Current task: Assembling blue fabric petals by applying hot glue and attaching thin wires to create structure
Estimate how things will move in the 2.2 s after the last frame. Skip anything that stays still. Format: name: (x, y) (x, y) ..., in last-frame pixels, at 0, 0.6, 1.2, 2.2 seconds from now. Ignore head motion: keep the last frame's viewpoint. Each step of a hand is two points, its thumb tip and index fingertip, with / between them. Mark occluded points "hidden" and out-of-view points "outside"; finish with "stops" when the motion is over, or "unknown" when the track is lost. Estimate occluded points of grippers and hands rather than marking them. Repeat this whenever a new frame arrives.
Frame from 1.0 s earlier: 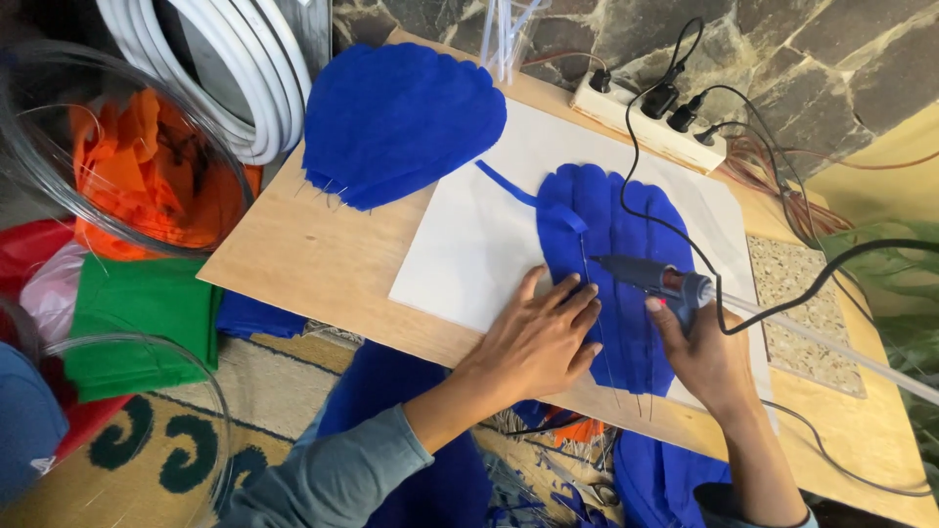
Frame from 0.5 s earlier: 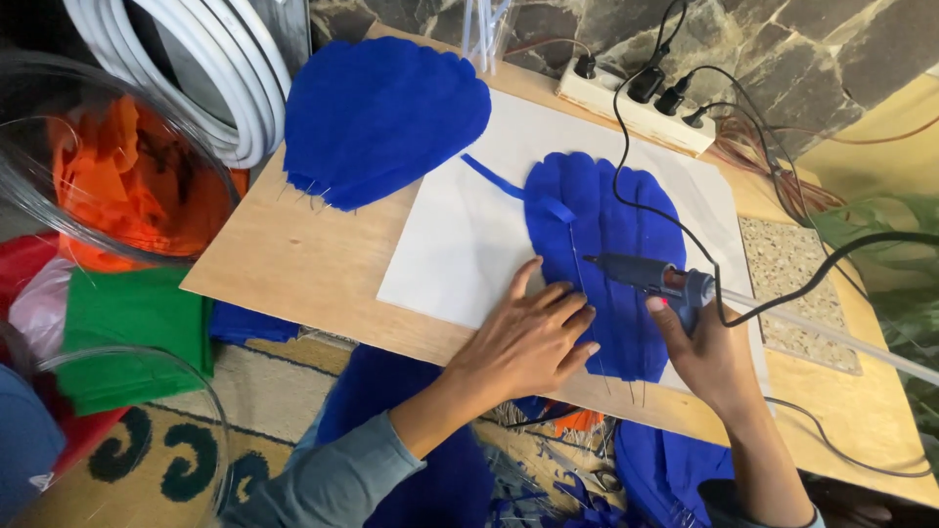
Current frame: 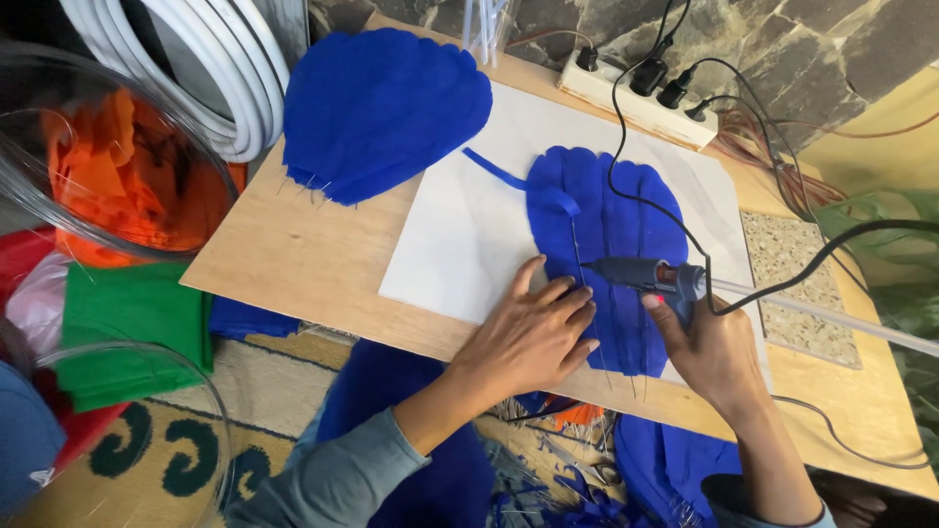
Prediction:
right hand: (644, 304)/(678, 320) (656, 302)/(671, 286) (657, 304)/(669, 279) (667, 314)/(683, 306)

